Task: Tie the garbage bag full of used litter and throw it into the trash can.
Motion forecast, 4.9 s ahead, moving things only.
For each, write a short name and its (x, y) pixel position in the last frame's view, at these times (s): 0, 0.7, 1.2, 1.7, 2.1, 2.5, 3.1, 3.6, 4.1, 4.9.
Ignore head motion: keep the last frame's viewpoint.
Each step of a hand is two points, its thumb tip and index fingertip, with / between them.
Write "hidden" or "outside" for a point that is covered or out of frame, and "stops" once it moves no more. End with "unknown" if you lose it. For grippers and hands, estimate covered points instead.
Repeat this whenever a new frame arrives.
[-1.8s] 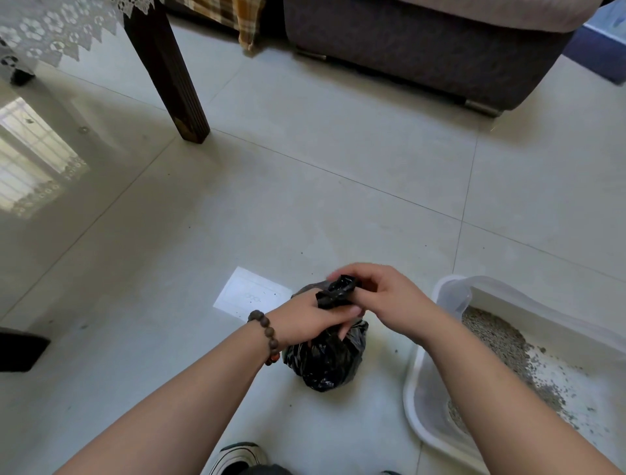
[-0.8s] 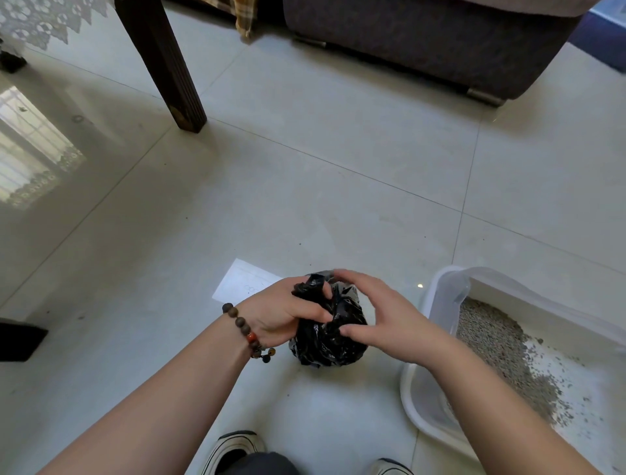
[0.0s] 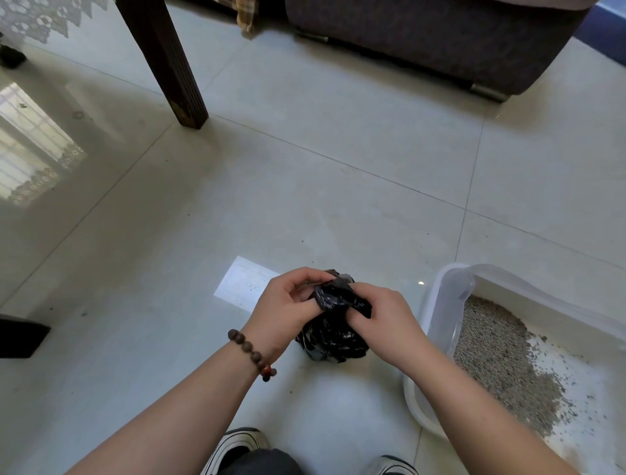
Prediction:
black garbage bag: (332, 323) (332, 315) (325, 305) (317, 307) (324, 310) (325, 282) (355, 191) hidden hidden hidden
left hand: (337, 299)/(337, 284) (320, 279)/(319, 278) (274, 289)/(274, 290) (282, 284)/(284, 286) (283, 283)/(280, 271) (281, 270)/(294, 277) (303, 241)/(315, 238) outside unknown
right hand: (345, 306)/(333, 303) (358, 273)/(351, 273) (398, 287)/(397, 288) (315, 320)/(318, 267) (324, 290)/(326, 277) (335, 264)/(331, 259) (361, 111)/(355, 100) unknown

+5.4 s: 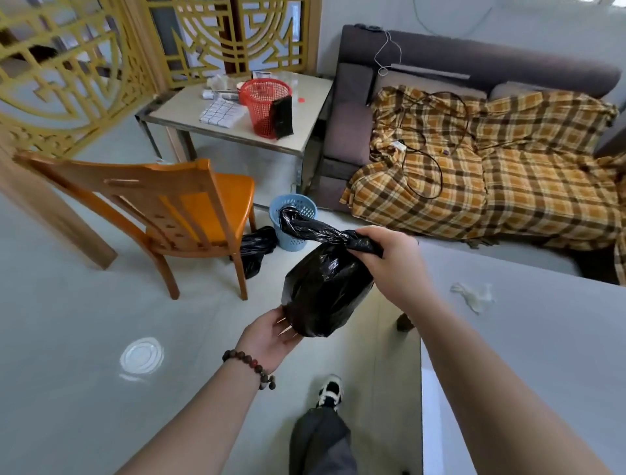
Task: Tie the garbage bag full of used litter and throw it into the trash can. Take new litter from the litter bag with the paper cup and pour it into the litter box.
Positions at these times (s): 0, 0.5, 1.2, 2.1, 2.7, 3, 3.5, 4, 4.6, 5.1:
black garbage bag: (328, 286) (323, 196) (300, 195) (291, 215) (294, 217) (294, 217) (294, 217) hidden hidden hidden
left hand: (290, 311)/(301, 307) (302, 199)/(308, 200) (273, 187)/(286, 189) (273, 189)/(279, 196) (297, 151)/(290, 153) (315, 154)/(311, 150) (375, 220)/(384, 215) (411, 445)/(436, 436) outside unknown
right hand: (352, 248)/(345, 237) (336, 139)/(331, 130) (303, 158)/(300, 150) (298, 192)/(298, 193) (325, 148)/(331, 148) (354, 163)/(364, 163) (397, 261)/(415, 274) outside outside unknown

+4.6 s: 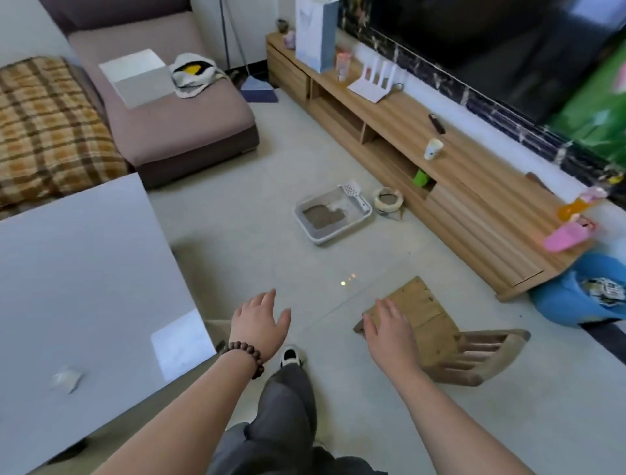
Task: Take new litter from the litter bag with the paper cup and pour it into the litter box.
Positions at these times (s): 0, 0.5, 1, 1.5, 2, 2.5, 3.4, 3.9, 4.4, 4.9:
white paper cup: (433, 149) (433, 149) (433, 149) (433, 149) (433, 149) (433, 149) (432, 150) (406, 161) (395, 190) (389, 199)
left hand: (287, 305)/(273, 286) (306, 183)/(296, 176) (324, 138)/(314, 136) (362, 121)/(348, 120) (367, 148)/(354, 144) (355, 187)/(345, 181) (434, 159)/(427, 143) (398, 178)/(388, 164) (387, 205)/(375, 191) (382, 200)/(373, 192)
right hand: (366, 313)/(377, 299) (371, 191)/(381, 186) (380, 144)/(388, 142) (411, 123)/(413, 120) (407, 151)/(408, 148) (389, 187)/(391, 183) (431, 149)/(448, 138) (405, 162)/(409, 152) (392, 193)/(396, 184) (389, 200)/(389, 192)

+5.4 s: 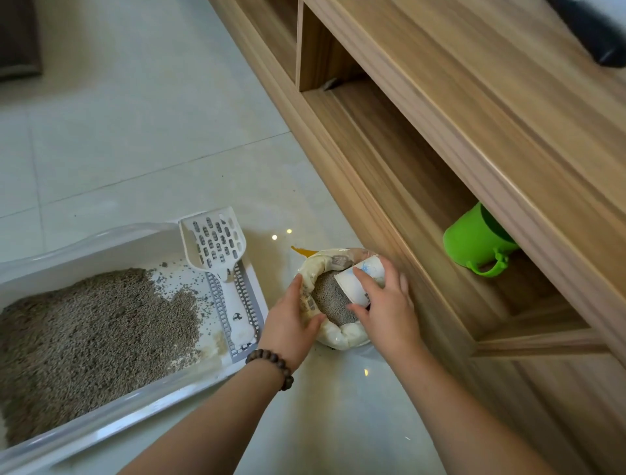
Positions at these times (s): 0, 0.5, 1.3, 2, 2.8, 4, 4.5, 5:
white paper cup: (359, 279) (338, 295) (359, 282) (244, 277) (85, 274) (125, 299) (53, 307) outside
left hand: (324, 311)/(298, 268) (327, 324)/(298, 270) (325, 322)/(299, 270) (133, 369)/(100, 267) outside outside outside outside
right hand: (347, 303)/(354, 269) (325, 312)/(333, 278) (372, 288)/(366, 270) (218, 301)/(243, 266) (9, 307)/(47, 258) (70, 339)/(79, 283) outside outside

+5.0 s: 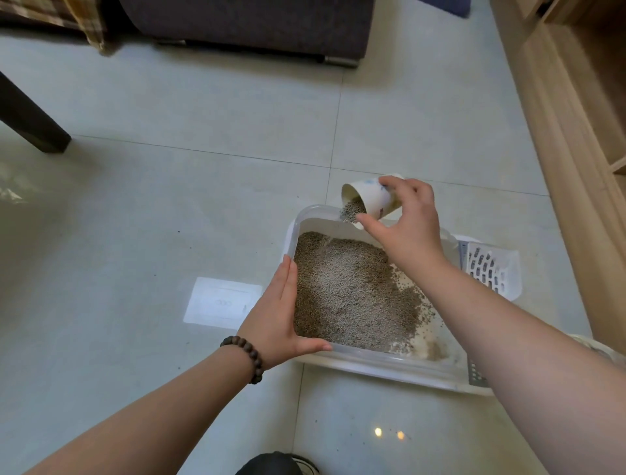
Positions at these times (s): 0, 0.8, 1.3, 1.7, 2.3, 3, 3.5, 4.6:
white paper cup: (370, 201) (413, 261) (413, 214) (417, 239) (590, 339) outside (599, 389) outside
left hand: (333, 344)/(292, 255) (333, 345)/(293, 256) (334, 345)/(293, 255) (335, 346)/(293, 257) (478, 379)/(465, 308) (572, 376)/(566, 328) (585, 417)/(570, 331) (585, 418)/(568, 334)
right hand: (356, 216)/(376, 181) (406, 290)/(418, 248) (398, 244)/(410, 201) (405, 266)/(415, 224) (595, 348)/(616, 330) outside (578, 405)/(595, 375) outside

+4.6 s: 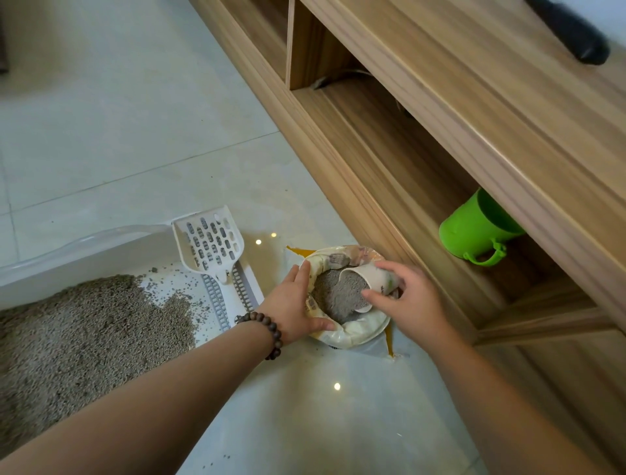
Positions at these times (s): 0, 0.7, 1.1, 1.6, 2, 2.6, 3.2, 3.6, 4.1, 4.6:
white paper cup: (368, 286) (384, 265) (371, 262) (119, 290) outside outside outside outside outside outside
left hand: (338, 324)/(307, 255) (337, 325)/(306, 254) (332, 315)/(305, 243) (50, 373)/outside outside outside outside outside outside outside
right hand: (360, 293)/(371, 264) (395, 274)/(388, 271) (384, 268)/(379, 261) (104, 309)/(165, 268) outside/(16, 290) outside outside outside outside outside

